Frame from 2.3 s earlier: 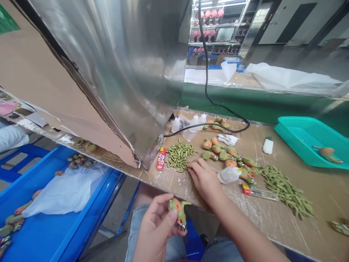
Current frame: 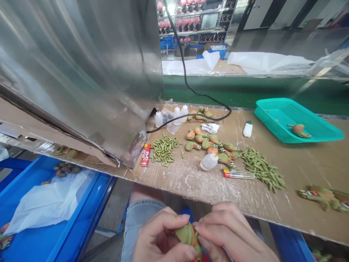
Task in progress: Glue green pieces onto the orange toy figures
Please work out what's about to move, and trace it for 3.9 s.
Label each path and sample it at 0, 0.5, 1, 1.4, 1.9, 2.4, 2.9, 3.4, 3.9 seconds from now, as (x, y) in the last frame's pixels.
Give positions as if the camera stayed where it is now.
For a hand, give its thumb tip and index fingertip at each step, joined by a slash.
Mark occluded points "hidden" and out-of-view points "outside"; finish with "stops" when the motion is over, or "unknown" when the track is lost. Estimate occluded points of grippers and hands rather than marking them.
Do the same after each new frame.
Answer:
clear glue bottle with yellow nozzle: (209, 162) (209, 162) (209, 162) (209, 162) (209, 162) (209, 162) (209, 162) (209, 162) (209, 175)
orange and green toy figure: hidden hidden (211, 218) (317, 196) hidden hidden hidden hidden hidden
orange and green toy figure: (191, 146) (191, 146) (191, 146) (191, 146) (191, 146) (187, 142) (160, 184) (180, 200) (174, 202)
small green toy arm piece: (182, 154) (182, 154) (182, 154) hidden hidden hidden hidden (235, 186) (242, 182)

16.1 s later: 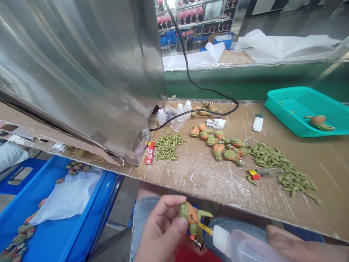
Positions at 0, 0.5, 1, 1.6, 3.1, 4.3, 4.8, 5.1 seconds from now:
clear glue bottle with yellow nozzle: hidden hidden (249, 201) (221, 163) stops
orange and green toy figure: (191, 222) (191, 221) (182, 211) (158, 200) (184, 227) hidden (222, 228) (326, 197)
small green toy arm piece: (205, 214) (205, 214) (193, 201) (172, 190) hidden hidden hidden hidden
left hand: (186, 219)/(185, 201) (186, 218)/(185, 200) (180, 206)/(177, 194) (160, 193)/(158, 186) (187, 236)/(182, 210) unknown

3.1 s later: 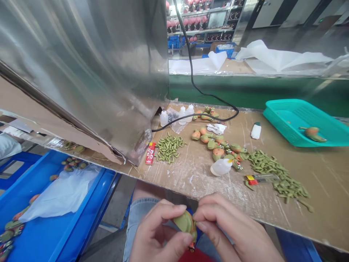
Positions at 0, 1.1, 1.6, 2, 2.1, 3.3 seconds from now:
orange and green toy figure: (187, 226) hidden (224, 229) (318, 204) outside outside
clear utility knife with red and yellow end: (262, 179) (262, 179) (262, 179) (262, 179) (262, 179) (237, 164)

